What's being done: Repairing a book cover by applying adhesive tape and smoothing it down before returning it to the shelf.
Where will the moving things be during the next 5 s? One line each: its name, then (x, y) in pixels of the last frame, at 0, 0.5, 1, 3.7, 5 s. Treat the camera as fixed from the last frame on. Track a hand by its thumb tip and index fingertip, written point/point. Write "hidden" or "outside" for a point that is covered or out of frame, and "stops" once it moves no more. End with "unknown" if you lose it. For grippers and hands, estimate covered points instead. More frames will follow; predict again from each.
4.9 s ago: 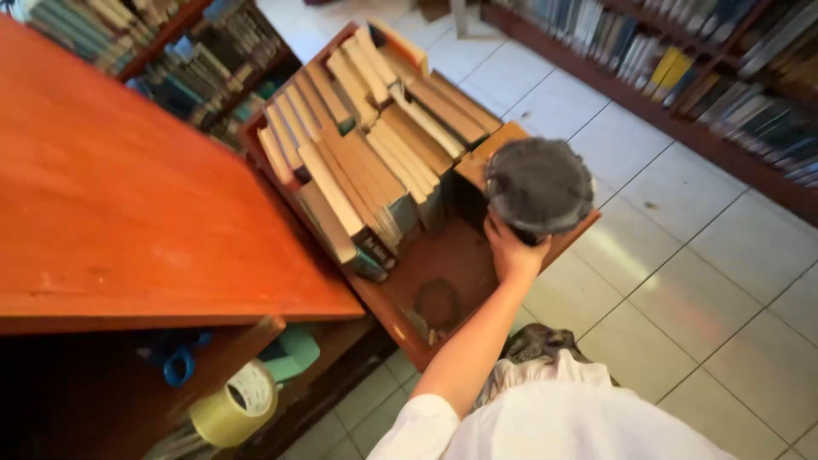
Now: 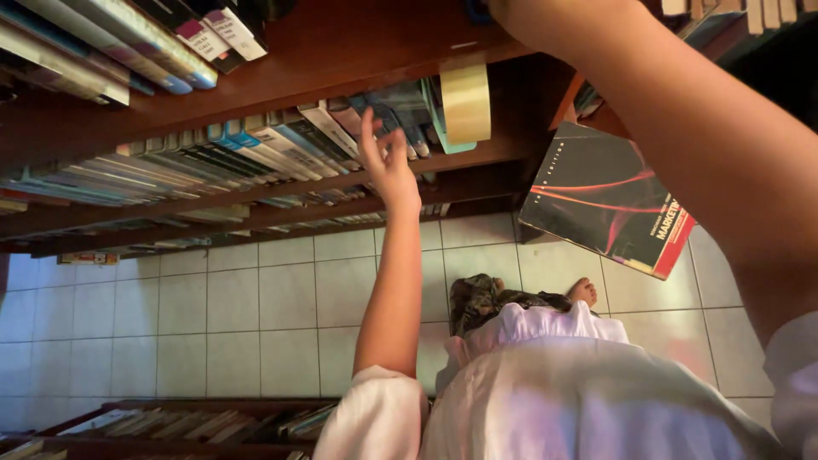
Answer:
piece of clear tape: (412, 138) (413, 162) (408, 162) (496, 234) (531, 232)
left hand: (400, 131)/(369, 113) (404, 128)/(389, 123) (431, 187)/(413, 168) (499, 233)/(496, 230) (522, 229)/(516, 232)

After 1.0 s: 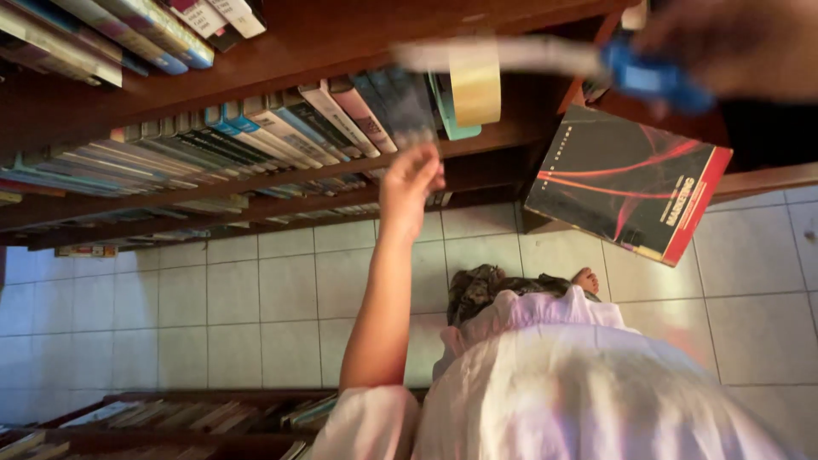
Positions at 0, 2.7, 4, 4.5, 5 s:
piece of clear tape: (414, 138) (504, 214) (539, 213) stops
left hand: (438, 165)/(420, 145) (507, 213)/(504, 210) (529, 210)/(523, 214) stops

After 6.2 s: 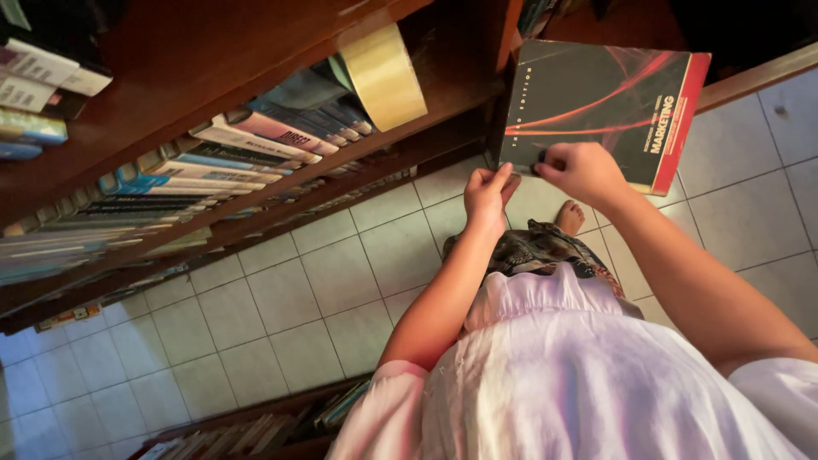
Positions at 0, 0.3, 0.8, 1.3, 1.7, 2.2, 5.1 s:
left hand: (507, 163)/(496, 176) (506, 158)/(497, 167) (502, 154)/(495, 167) (501, 154)/(495, 166) (506, 162)/(498, 165) (510, 164)/(492, 149) (366, 184)/(344, 162)
right hand: (539, 171)/(550, 172) (536, 156)/(546, 154) (529, 164)/(550, 154) (528, 158)/(548, 149) stops

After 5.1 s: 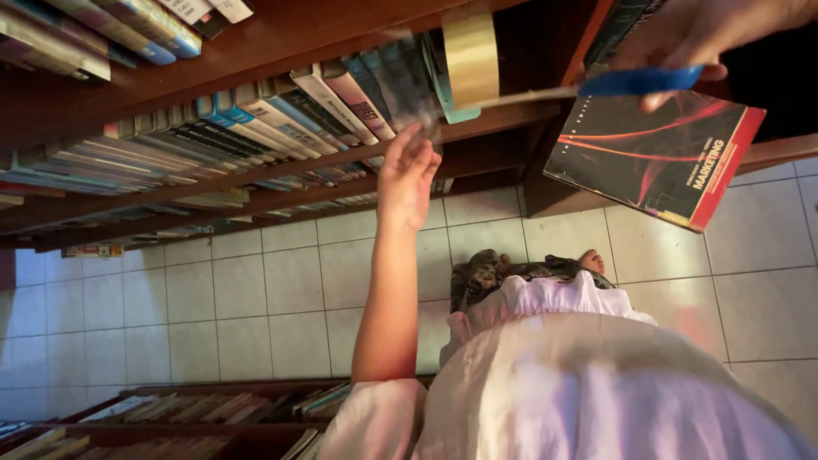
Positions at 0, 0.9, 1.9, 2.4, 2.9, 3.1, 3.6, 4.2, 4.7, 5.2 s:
blue-handled scissors: hidden (541, 117) hidden hidden outside stops
piece of clear tape: (422, 132) (425, 153) (491, 221) (548, 199) (571, 225) (574, 222) (586, 184) stops
left hand: (429, 148)/(414, 126) (434, 162)/(403, 141) (490, 213)/(489, 208) (539, 199)/(538, 195) (561, 216)/(559, 213) (566, 211)/(564, 207) (570, 183)/(570, 179) (570, 181)/(562, 161) stops

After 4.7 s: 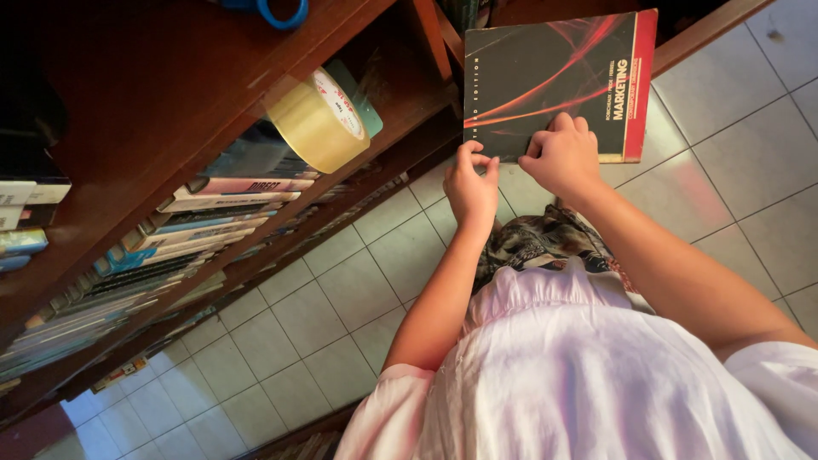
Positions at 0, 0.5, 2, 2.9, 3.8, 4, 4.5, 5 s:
left hand: (496, 162)/(481, 150) (497, 162)/(478, 150) (509, 165)/(466, 141) (500, 176)/(458, 145) (519, 173)/(469, 125) (524, 169)/(468, 125) (507, 168)/(462, 134) (494, 168)/(454, 134)
right hand: (526, 161)/(536, 165) (527, 162)/(542, 161) (522, 165)/(547, 152) (534, 174)/(543, 149) (582, 176)/(643, 114) (572, 170)/(637, 113) (585, 171)/(634, 127) (619, 163)/(642, 141)

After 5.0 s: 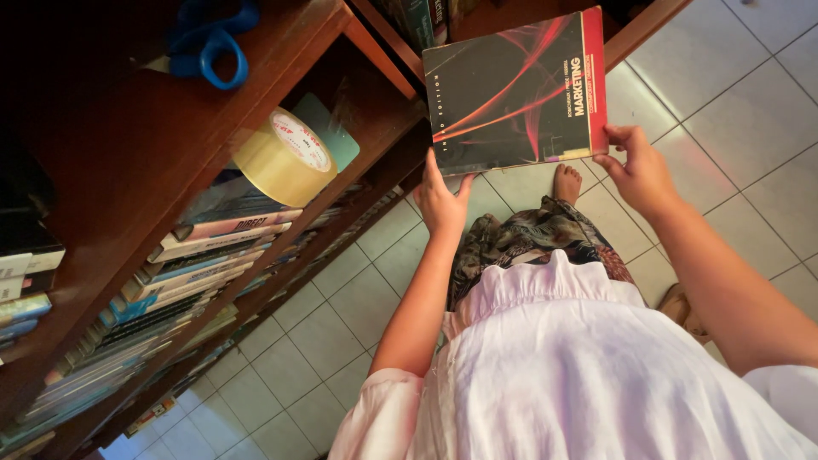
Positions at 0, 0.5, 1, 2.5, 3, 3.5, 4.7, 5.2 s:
blue-handled scissors: (204, 51) (204, 51) (204, 51) hidden (428, 77) (385, 167) hidden (198, 33)
black and red Marketing textbook: (515, 93) (516, 93) (522, 110) stops
piece of clear tape: hidden hidden hidden (275, 222) (291, 247) (298, 255) (461, 220) (570, 211)
left hand: (472, 177)/(428, 150) (459, 176)/(431, 154) (430, 184)/(438, 187) (275, 220)/(263, 221) (306, 253)/(266, 251) (306, 260)/(272, 258) (469, 222)/(457, 209) (565, 211)/(556, 198)
right hand: (593, 157)/(612, 133) (625, 148)/(610, 128) (611, 154)/(604, 158) unknown

